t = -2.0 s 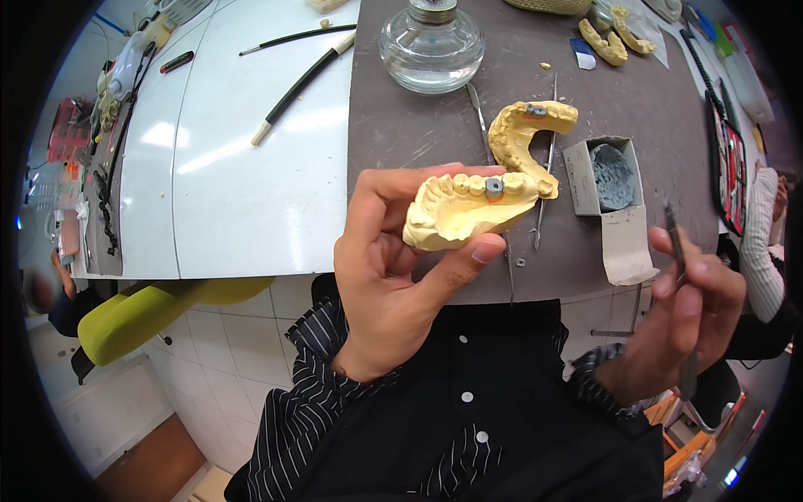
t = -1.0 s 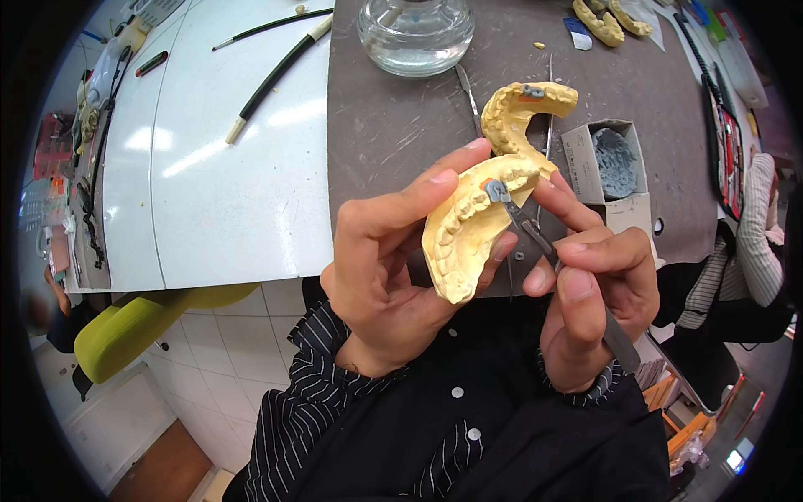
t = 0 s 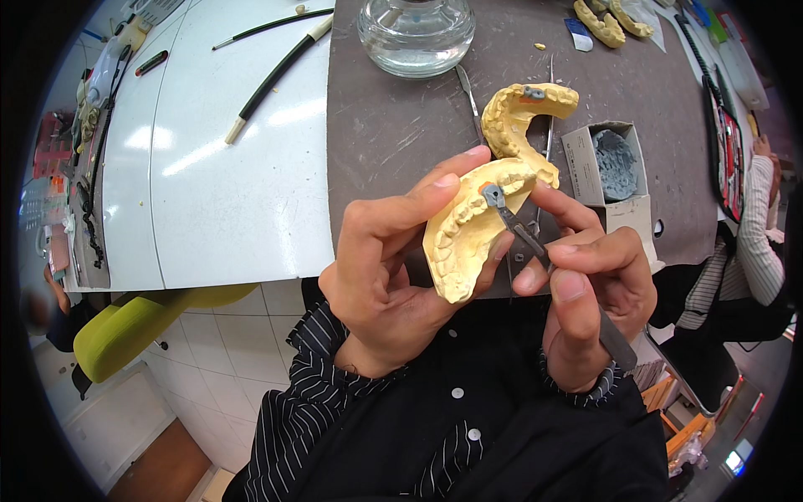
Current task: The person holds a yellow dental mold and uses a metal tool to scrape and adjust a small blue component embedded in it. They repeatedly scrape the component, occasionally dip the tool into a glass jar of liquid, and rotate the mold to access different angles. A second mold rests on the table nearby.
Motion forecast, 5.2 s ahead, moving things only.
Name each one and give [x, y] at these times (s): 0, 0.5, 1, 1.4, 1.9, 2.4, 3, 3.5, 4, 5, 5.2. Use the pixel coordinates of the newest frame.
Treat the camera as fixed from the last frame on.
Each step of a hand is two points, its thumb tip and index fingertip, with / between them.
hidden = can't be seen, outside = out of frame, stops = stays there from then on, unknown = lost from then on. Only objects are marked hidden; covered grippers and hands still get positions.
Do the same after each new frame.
yellow dental mold with one blue tooth: [474, 223] [471, 223] [472, 224] [472, 223] [466, 224] [460, 224] [502, 259] [519, 231] [543, 225] [530, 253] [521, 256]
metal scalpel with flat handle: [562, 276] [577, 273] [569, 276] [569, 275] [564, 276] [615, 278] [692, 252] [728, 233] [644, 210] [722, 230] [704, 235]
right hand: [572, 270]/[564, 257] [591, 273]/[582, 254] [578, 277]/[572, 254] [578, 276]/[575, 254] [568, 275]/[564, 258] [656, 313]/[649, 286] [667, 249]/[671, 223] [701, 239]/[677, 186] [605, 224]/[623, 187] [730, 295]/[696, 211] [733, 335]/[682, 209]

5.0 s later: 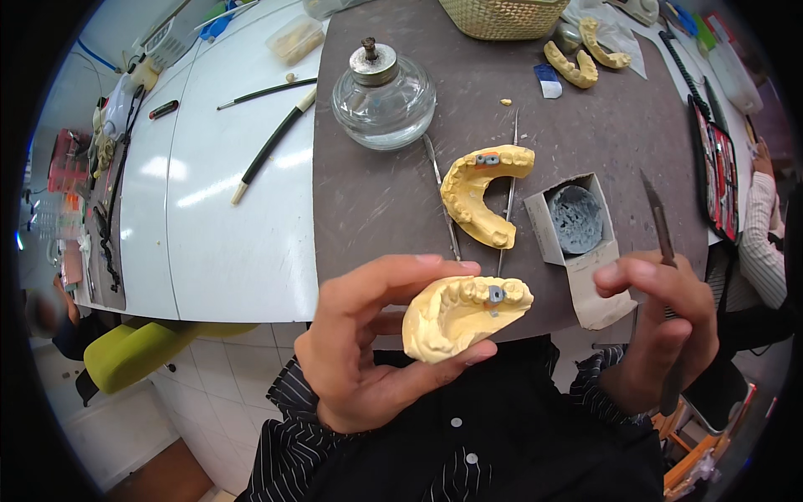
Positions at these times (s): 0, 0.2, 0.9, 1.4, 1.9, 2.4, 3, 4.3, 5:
yellow dental mold with one blue tooth: [464, 315] [457, 318] [371, 345] [331, 305] [351, 299] [335, 305] [341, 306] [342, 303] [341, 299]
metal scalpel with flat handle: [670, 282] [640, 294] [563, 370] [511, 384] [460, 372] [402, 381] stops
left hand: [500, 359]/[408, 248] [484, 369]/[381, 272] [393, 388]/[324, 289] [284, 283]/[378, 252] [298, 262]/[387, 248] [291, 274]/[370, 263] [289, 274]/[377, 261] [289, 270]/[376, 258] [290, 266]/[376, 256]
right hand: [674, 348]/[643, 264] [668, 392]/[621, 267] [592, 383]/[569, 282] [508, 384]/[501, 319] [463, 376]/[453, 347] [402, 400]/[399, 371] [408, 375]/[384, 376] [398, 376]/[394, 374] [403, 377]/[389, 365]

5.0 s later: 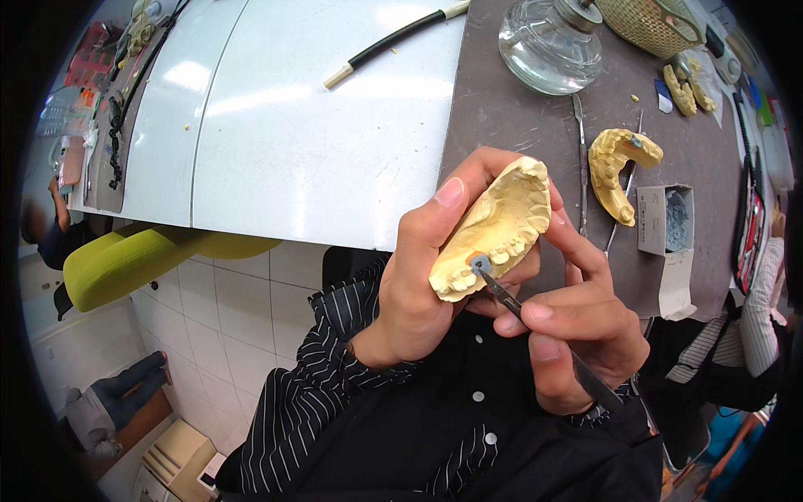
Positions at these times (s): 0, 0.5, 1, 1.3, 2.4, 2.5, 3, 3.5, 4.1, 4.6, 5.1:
yellow dental mold with one blue tooth: [494, 230] [487, 220] [493, 230] [501, 234] [554, 244] [550, 236] [529, 236] [525, 223] [531, 213] [540, 219] [543, 229]
metal scalpel with flat handle: [545, 333] [612, 306] [560, 325] [559, 328] [644, 303] [643, 300] [631, 292] [626, 273] [623, 271] [625, 268] [608, 282]
left hand: [441, 169]/[540, 191] [389, 138]/[538, 196] [434, 147]/[522, 189] [444, 149]/[526, 186] [576, 265]/[549, 182] [568, 257]/[550, 180] [555, 251]/[545, 182] [546, 240]/[537, 163] [549, 236]/[530, 166] [551, 235]/[537, 172] [561, 243]/[551, 175]
right hand: [537, 336]/[530, 319] [631, 315]/[616, 291] [571, 333]/[560, 307] [563, 338]/[557, 315] [643, 309]/[651, 264] [641, 306]/[649, 269] [619, 302]/[632, 267] [611, 283]/[624, 244] [617, 272]/[622, 233] [625, 268]/[628, 233] [607, 283]/[610, 263]

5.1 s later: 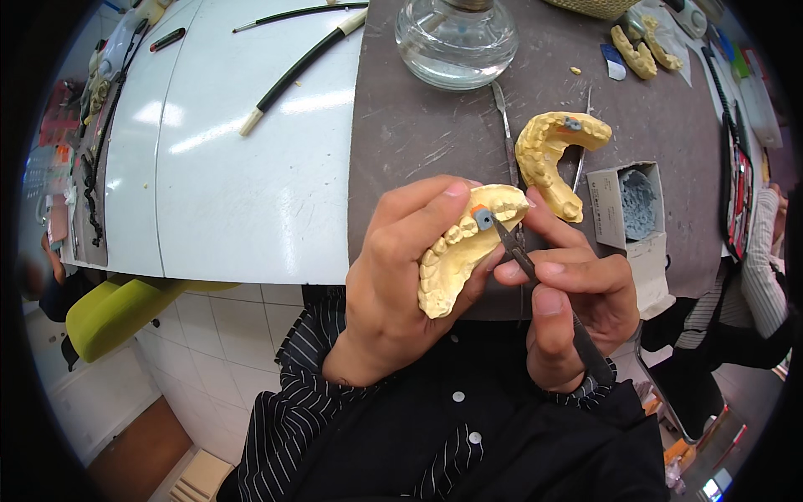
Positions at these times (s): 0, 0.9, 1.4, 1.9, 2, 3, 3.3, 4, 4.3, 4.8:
metal scalpel with flat handle: [548, 295] [544, 291] [546, 289] [540, 291] [544, 291] [535, 289] [541, 294] [531, 290] [565, 283] [560, 286]
right hand: [548, 295]/[550, 273] [541, 289]/[544, 266] [544, 282]/[544, 265] [534, 291]/[536, 268] [548, 285]/[546, 268] [530, 286]/[535, 263] [524, 295]/[543, 267] [516, 293]/[529, 262] [577, 278]/[565, 252] [571, 284]/[565, 254]

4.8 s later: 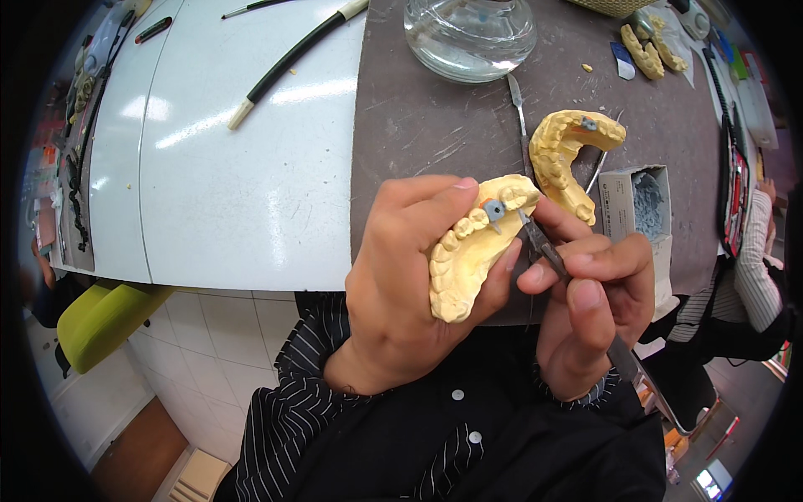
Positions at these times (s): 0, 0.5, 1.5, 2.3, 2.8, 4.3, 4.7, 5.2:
yellow dental mold with one blue tooth: [477, 245] [477, 250] [473, 245] [534, 265] [732, 233] [656, 258] [611, 311] [437, 249]
metal scalpel with flat handle: [577, 294] [565, 294] [559, 293] [608, 312] [711, 313] [720, 249] [703, 198] [685, 168]
left hand: [514, 249]/[464, 186] [524, 267]/[457, 195] [523, 269]/[451, 191] [542, 262]/[542, 201] [683, 238]/[749, 219] [656, 290]/[662, 208] [610, 340]/[628, 253] [425, 263]/[428, 152]
right hand: [590, 292]/[581, 260] [576, 291]/[570, 266] [568, 289]/[562, 263] [624, 310]/[611, 292] [725, 308]/[718, 289] [716, 193]/[712, 182] [695, 166]/[705, 144] [716, 170]/[721, 139]

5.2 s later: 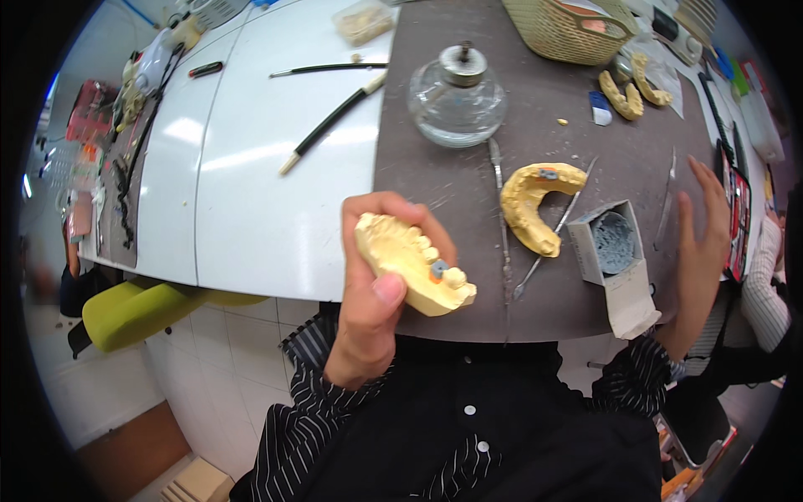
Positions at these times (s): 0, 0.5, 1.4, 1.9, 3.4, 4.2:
yellow dental mold with one blue tooth: [412, 265] [375, 290] [396, 344] [400, 361] [453, 257] [461, 312]
metal scalpel with flat handle: [666, 198] [666, 198] [666, 198] [666, 198] hidden [531, 372]
left hand: [396, 268]/[414, 205] [287, 255]/[399, 241] [330, 387]/[427, 299] [366, 421]/[435, 313] [473, 277]/[446, 233] [478, 317]/[453, 278]
right hand: [696, 195]/[700, 163] [557, 377]/[576, 355] [454, 373]/[462, 347] [465, 386]/[475, 348] [700, 332]/[728, 265] [532, 385]/[542, 342]

